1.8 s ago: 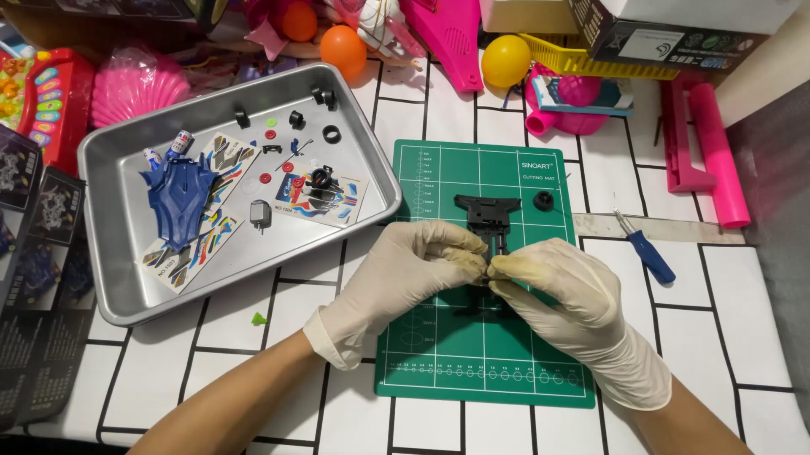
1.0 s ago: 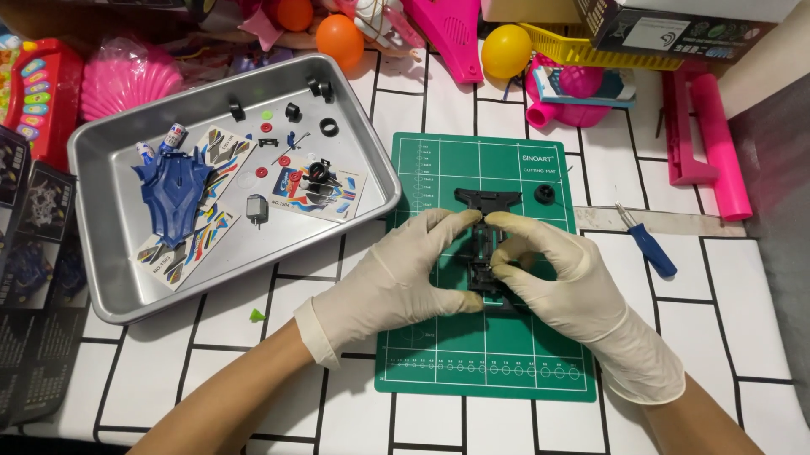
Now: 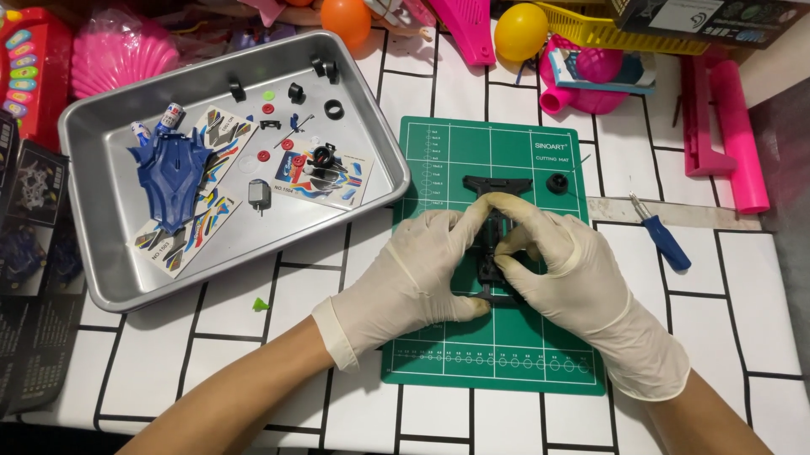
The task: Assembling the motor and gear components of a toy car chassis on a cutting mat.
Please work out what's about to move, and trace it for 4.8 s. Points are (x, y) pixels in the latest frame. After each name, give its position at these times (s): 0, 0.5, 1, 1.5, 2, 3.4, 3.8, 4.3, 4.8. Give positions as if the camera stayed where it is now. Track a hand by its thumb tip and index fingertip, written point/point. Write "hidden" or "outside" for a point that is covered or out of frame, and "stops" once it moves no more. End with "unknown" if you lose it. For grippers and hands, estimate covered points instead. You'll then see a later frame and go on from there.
left hand: (485, 306)/(490, 200) (486, 306)/(489, 203) (487, 308)/(487, 203) (489, 310)/(487, 194) (487, 311)/(486, 192) (488, 309)/(485, 192) (493, 320)/(488, 194) (494, 335)/(487, 189) (490, 332)/(489, 188)
right hand: (500, 258)/(488, 201) (504, 251)/(491, 203) (500, 252)/(491, 194) (496, 255)/(490, 194) (497, 254)/(485, 193) (514, 245)/(506, 197) (553, 219)/(541, 201) (562, 218)/(561, 213) (575, 205)/(566, 204)

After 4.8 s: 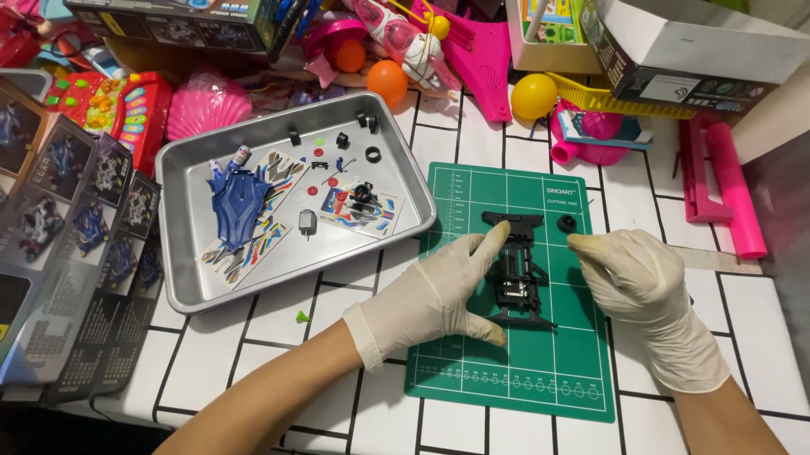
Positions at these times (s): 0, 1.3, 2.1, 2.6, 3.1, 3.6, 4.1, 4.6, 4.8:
blue toy car body shell: (240, 206) (240, 206) (240, 206) (259, 200) (253, 205) (268, 183) (253, 206) (287, 196) (287, 196)
black rubber tire: (362, 193) (364, 174) (374, 170) stops
left hand: (506, 349)/(506, 223) (345, 169)/(358, 158) (307, 149)/(315, 144) (256, 178)/(248, 150) (221, 190)/(243, 160) (220, 171)/(246, 139) (212, 193)/(231, 161) (327, 161)/(337, 154) (330, 192)/(312, 181)
right hand: (582, 241)/(574, 239) (577, 259)/(566, 253) (574, 255)/(563, 254) (577, 251)/(564, 251) (566, 265)/(552, 260) (591, 243)/(584, 244) (623, 238)/(611, 239) (644, 232)/(628, 234) (638, 237)/(624, 241)

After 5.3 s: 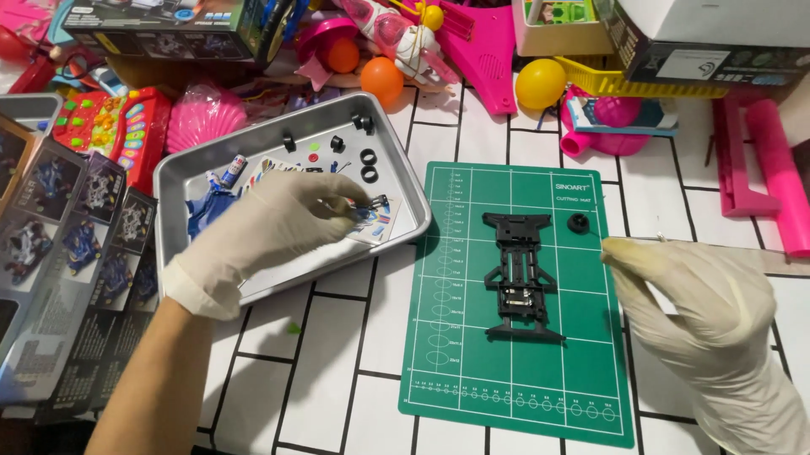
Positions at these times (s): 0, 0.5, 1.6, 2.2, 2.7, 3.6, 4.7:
small silver motor with blue end cap: (399, 262) (534, 306) (579, 274) (554, 288) (539, 295) (539, 293) (540, 305)
tiny white pinion gear: hidden hidden hidden hidden (507, 293) (508, 294) (513, 324)
left hand: (349, 227)/(369, 209) (537, 292)/(547, 216) (461, 249)/(470, 236) (501, 290)/(500, 270) (505, 304)/(504, 282) (505, 307)/(503, 287) (508, 303)/(507, 288)
right hand: (612, 247)/(612, 247) (544, 310)/(548, 290) (581, 296)/(584, 260) (550, 305)/(551, 271) (539, 310)/(534, 276) (537, 310)/(536, 266) (526, 313)/(527, 292)

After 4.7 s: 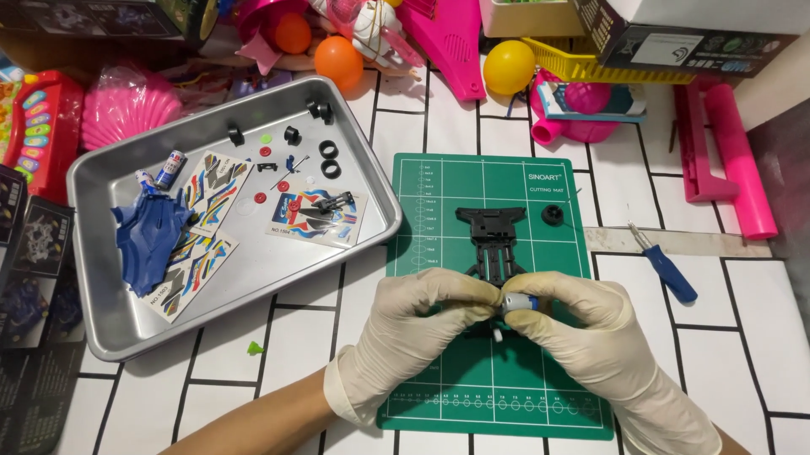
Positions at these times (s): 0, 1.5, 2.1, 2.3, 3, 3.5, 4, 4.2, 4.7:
small silver motor with blue end cap: (519, 303) (534, 308) (524, 310) (525, 309) (511, 329) (508, 328) (505, 329) (503, 331) (504, 337)
tiny white pinion gear: (497, 335) (491, 304) (488, 316) (487, 320) (484, 333) (481, 332) (477, 334) stops
left hand: (492, 312)/(490, 296) (490, 320)/(490, 291) (500, 342)/(495, 309) (489, 318)/(491, 305) (487, 332)/(480, 317) (476, 327)/(473, 319) (478, 327)/(477, 327) (472, 314)/(476, 327) (471, 336)/(474, 329)
right hand: (507, 317)/(507, 294) (521, 326)/(525, 292) (513, 328)/(515, 295) (515, 327)/(518, 295) (502, 343)/(500, 315) (499, 342)/(500, 315) (498, 343)/(493, 315) (496, 344)/(493, 318) (498, 347)/(497, 326)

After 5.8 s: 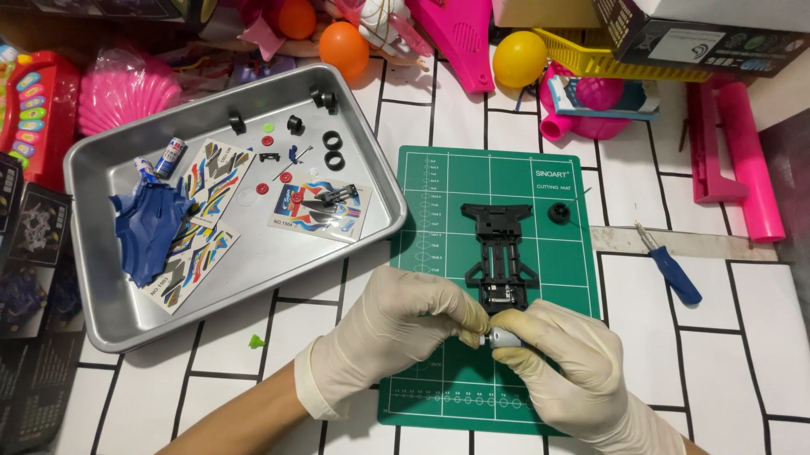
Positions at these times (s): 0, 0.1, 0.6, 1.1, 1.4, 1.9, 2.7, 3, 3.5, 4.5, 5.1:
small silver motor with blue end cap: (505, 337) (504, 336) (504, 329) (517, 296) (518, 298) (517, 295) (512, 308) (514, 315) (517, 317) (500, 291) (499, 293)
tiny white pinion gear: (482, 340) (481, 338) (487, 317) (492, 296) (493, 298) (494, 297) hidden hidden hidden hidden hidden
left hand: (479, 335)/(478, 332) (479, 336)/(478, 331) (465, 313)/(475, 324) (491, 305)/(493, 286) (496, 308)/(497, 283) (496, 312)/(493, 278) (517, 340)/(513, 282) (504, 342)/(510, 298) (507, 338)/(506, 299) (491, 344)/(496, 260) (490, 301)/(499, 275)
right hand: (497, 347)/(496, 321) (496, 345)/(496, 318) (494, 339)/(490, 311) (508, 313)/(513, 273) (508, 311)/(515, 291) (512, 307)/(515, 281) (515, 325)/(527, 290) (514, 330)/(523, 292) (517, 336)/(528, 300) (514, 295)/(509, 288) (510, 298)/(505, 290)

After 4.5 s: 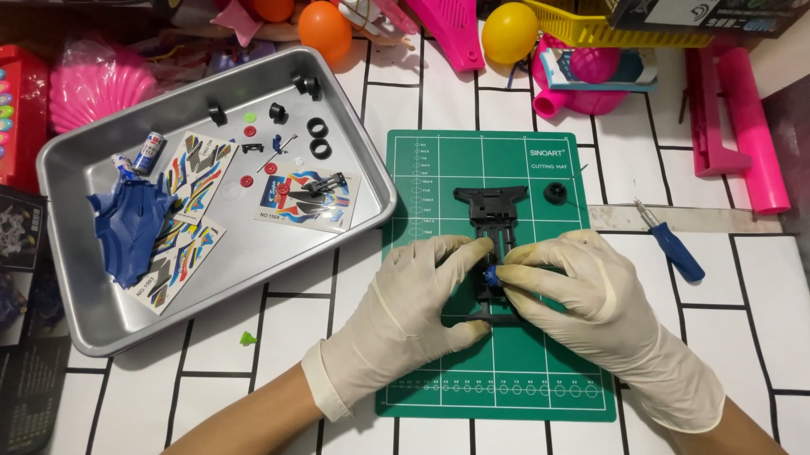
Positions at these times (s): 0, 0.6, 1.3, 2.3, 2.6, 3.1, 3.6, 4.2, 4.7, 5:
left hand: (485, 331)/(488, 244) (481, 286)/(490, 260) (488, 279)/(492, 263) (493, 280)/(494, 263) (491, 281)/(492, 267) (498, 275)/(490, 269) (485, 292)/(488, 271) (485, 294)/(487, 271) (487, 292)/(486, 269) (495, 281)/(488, 271)

